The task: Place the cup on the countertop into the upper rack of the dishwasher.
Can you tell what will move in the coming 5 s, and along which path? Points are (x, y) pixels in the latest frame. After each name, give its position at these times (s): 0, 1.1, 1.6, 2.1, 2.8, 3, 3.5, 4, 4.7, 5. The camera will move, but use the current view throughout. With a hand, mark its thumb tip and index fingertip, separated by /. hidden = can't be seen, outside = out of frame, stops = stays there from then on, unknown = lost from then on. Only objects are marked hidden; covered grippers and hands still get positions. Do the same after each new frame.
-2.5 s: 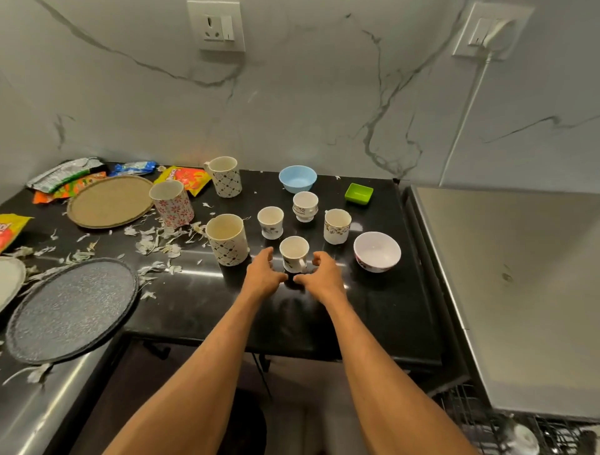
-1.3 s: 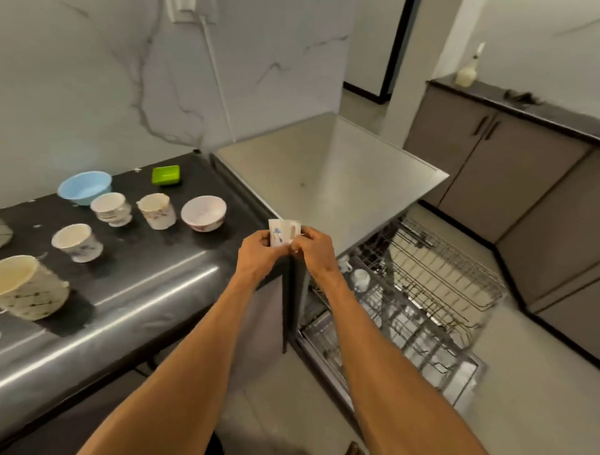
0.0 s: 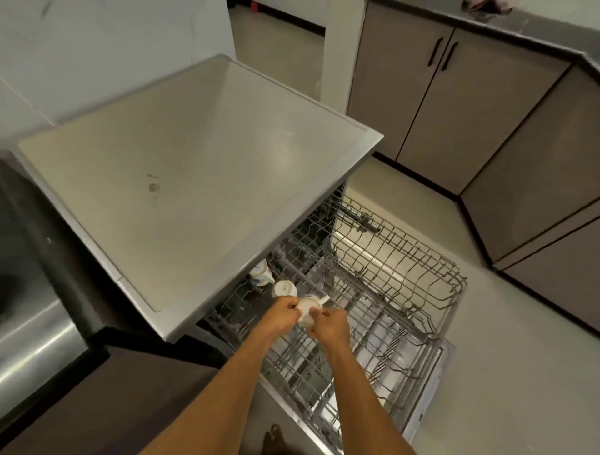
left hand: (296, 315)/(305, 310) (301, 311)/(295, 292) (287, 322)/(287, 300) (237, 347)/(249, 326) outside outside outside outside outside outside
right hand: (312, 308)/(310, 317) (303, 310)/(307, 320) (308, 328)/(305, 329) (252, 334)/(251, 348) outside outside outside outside outside outside

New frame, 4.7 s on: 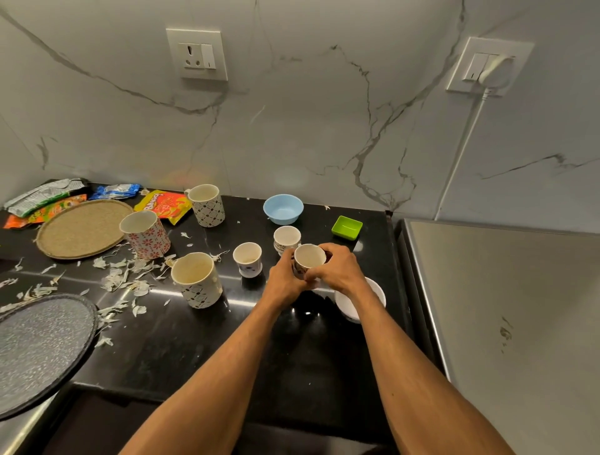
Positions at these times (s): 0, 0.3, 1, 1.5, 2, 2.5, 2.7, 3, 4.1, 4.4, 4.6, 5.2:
small white cup with colourful floral band: (308, 260) (303, 280) (369, 434) outside outside outside outside outside outside outside outside outside
left hand: (319, 284)/(303, 252) (316, 308)/(300, 272) outside/(363, 414) outside outside outside outside outside outside outside outside outside
right hand: (307, 278)/(314, 252) (298, 299)/(311, 267) outside/(376, 425) outside outside outside outside outside outside outside outside outside

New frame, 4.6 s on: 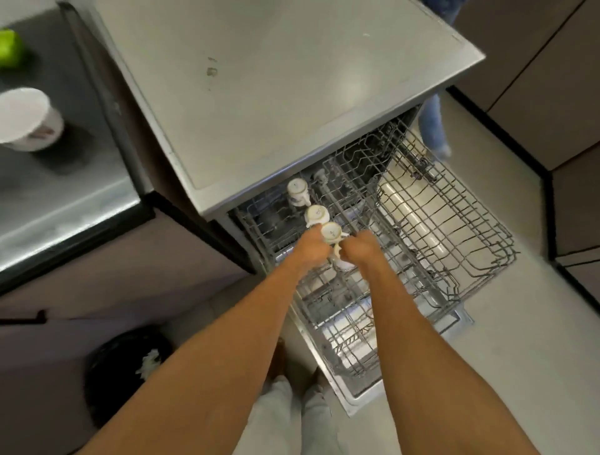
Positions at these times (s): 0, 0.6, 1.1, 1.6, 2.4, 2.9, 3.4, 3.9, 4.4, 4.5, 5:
small white cup with blue motif: outside outside outside outside outside outside outside outside (136, 169) (208, 172) (368, 228)
left hand: (331, 252)/(328, 233) (144, 224)/(144, 207) outside outside outside outside outside outside (178, 200)/(154, 158) (236, 201)/(214, 165) (375, 233)/(362, 238)
right hand: (343, 247)/(344, 248) (149, 229)/(153, 230) outside outside outside outside outside outside (149, 194)/(175, 163) (211, 195)/(232, 169) (356, 263)/(374, 228)

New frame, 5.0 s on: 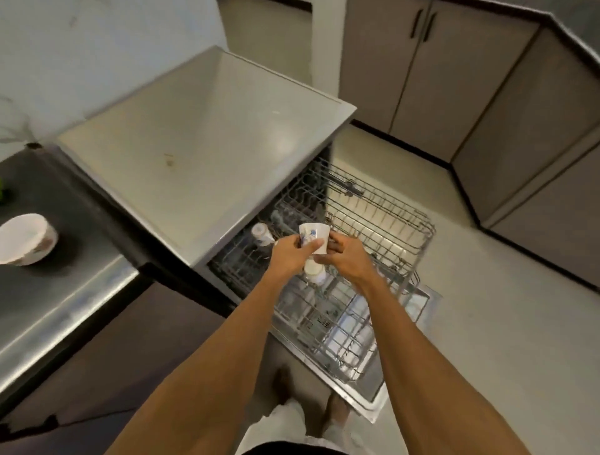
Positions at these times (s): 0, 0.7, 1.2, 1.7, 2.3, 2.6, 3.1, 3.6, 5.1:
small white cup with blue motif: (314, 236) (333, 281) (336, 287) (335, 284) (329, 282) stops
left hand: (321, 239)/(314, 247) (334, 276)/(329, 284) (335, 280)/(335, 281) (335, 283)/(336, 278) (322, 276)/(321, 265) (296, 259)/(298, 250) (122, 254)/(115, 244) outside outside
right hand: (315, 264)/(320, 237) (329, 279)/(330, 286) (339, 284)/(338, 292) (339, 287)/(337, 290) (334, 283)/(329, 283) (301, 261)/(297, 257) (149, 249)/(147, 240) outside outside

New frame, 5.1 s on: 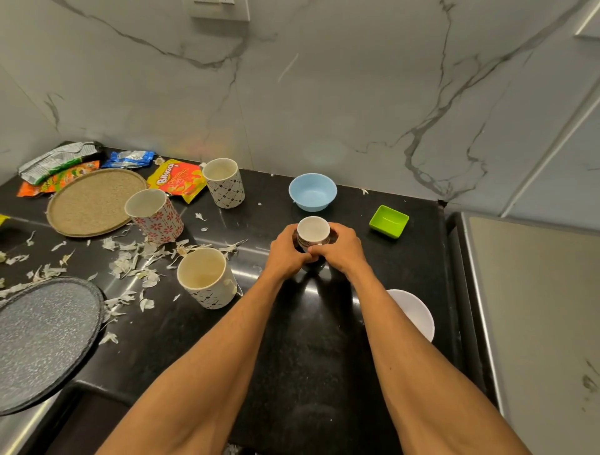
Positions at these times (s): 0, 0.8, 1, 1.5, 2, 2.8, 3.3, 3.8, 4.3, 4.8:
small white cup with dark patterned band: (313, 234) (349, 297) (412, 349) outside outside outside outside outside hidden hidden
left hand: (317, 257)/(303, 228) (357, 335)/(345, 286) (412, 394)/(405, 333) outside outside outside outside outside outside outside
right hand: (310, 250)/(322, 226) (335, 317)/(364, 290) (400, 371)/(430, 346) outside outside outside outside outside outside outside

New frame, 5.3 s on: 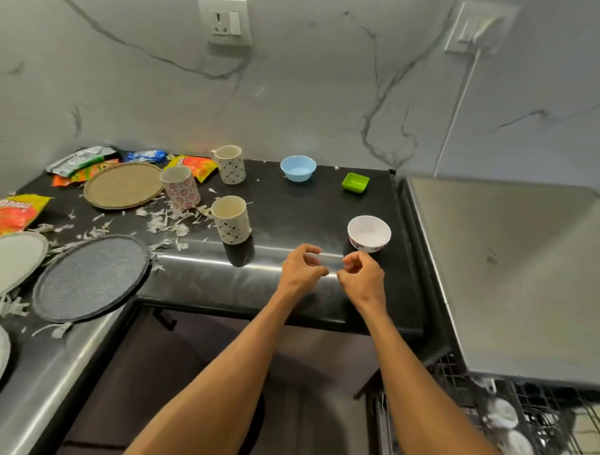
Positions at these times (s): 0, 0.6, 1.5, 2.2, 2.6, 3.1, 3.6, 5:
white bowl with red floral pattern: (368, 234) (368, 234) (511, 278) outside outside outside outside hidden
left hand: (326, 272)/(321, 255) (358, 257)/(340, 219) (509, 308)/(499, 261) outside outside outside outside (399, 255)/(399, 253)
right hand: (340, 275)/(342, 265) (375, 255)/(398, 221) (499, 308)/(528, 279) outside outside outside outside (415, 261)/(415, 262)

